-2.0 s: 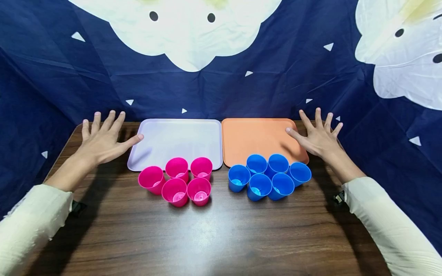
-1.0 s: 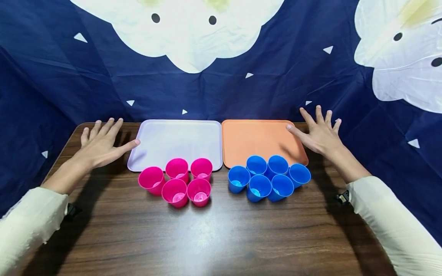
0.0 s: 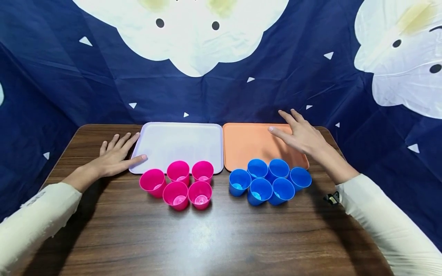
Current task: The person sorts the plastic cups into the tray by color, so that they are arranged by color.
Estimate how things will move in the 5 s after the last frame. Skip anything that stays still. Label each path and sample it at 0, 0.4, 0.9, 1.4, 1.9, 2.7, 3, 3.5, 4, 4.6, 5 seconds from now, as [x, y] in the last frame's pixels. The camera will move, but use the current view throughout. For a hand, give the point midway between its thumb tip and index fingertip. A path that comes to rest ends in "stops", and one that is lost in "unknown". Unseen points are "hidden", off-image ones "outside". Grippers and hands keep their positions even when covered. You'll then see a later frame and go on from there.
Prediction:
pink plastic cup: [203, 172] [203, 172] [203, 172] [203, 172] [203, 172] [206, 167] [205, 148] [207, 130] [206, 127] stops
right hand: [270, 119] [259, 120] [232, 129] [209, 147] [198, 169] [197, 167] [196, 147] [197, 127] [196, 123] [197, 121] [199, 117]

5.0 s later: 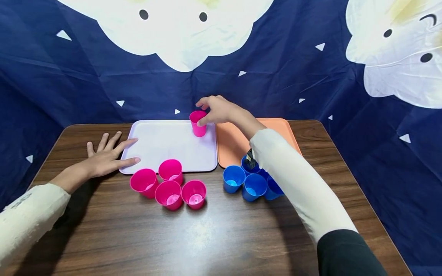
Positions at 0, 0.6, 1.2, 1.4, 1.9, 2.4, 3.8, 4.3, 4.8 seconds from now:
pink plastic cup: [194, 195] [194, 195] [194, 195] [194, 195] [194, 195] [194, 195] [193, 197] [196, 188] [199, 157]
right hand: [190, 114] [189, 117] [187, 144] [185, 156] [182, 181] [179, 192] [183, 201] [186, 188] [188, 156]

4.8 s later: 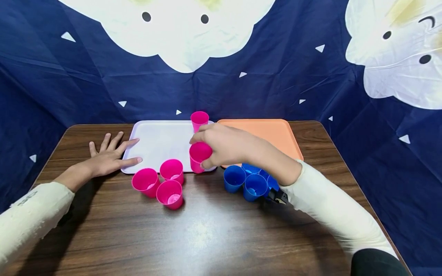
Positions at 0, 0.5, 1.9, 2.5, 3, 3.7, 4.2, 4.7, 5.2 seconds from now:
pink plastic cup: [200, 157] [206, 133] [181, 126] [182, 125] [182, 126] [185, 125] stops
right hand: [190, 156] [196, 129] [168, 120] [169, 120] [165, 119] [151, 129] [161, 164] [163, 175] [164, 175]

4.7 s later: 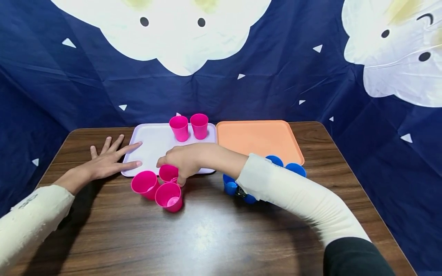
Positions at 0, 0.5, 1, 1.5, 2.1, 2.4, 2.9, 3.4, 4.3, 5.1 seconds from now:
pink plastic cup: [170, 174] [171, 175] [175, 171] [182, 158] [179, 146] stops
right hand: [162, 177] [163, 177] [166, 172] [172, 156] [170, 143] [167, 140] [166, 140] [168, 140] [171, 158] [164, 191]

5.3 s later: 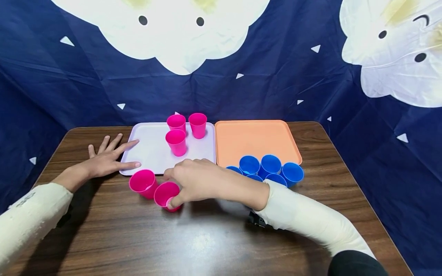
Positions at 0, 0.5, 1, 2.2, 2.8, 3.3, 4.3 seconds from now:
pink plastic cup: [166, 195] [165, 196] [165, 197] [172, 181] [187, 159] [196, 145] [195, 142]
right hand: [160, 194] [156, 199] [154, 199] [164, 185] [178, 160] [188, 145] [187, 138]

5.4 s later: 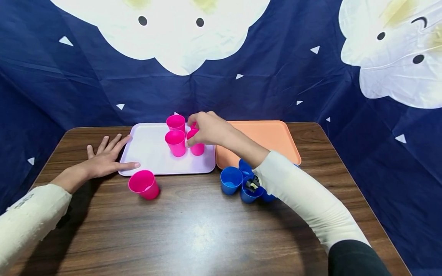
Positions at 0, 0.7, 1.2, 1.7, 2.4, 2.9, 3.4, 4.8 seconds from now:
pink plastic cup: [144, 184] [144, 184] [144, 184] [140, 186] [153, 179] [166, 167] [176, 160] [184, 157]
right hand: [180, 136] [146, 168] [136, 182] [129, 186] [146, 179] [159, 166] [169, 160] [179, 157]

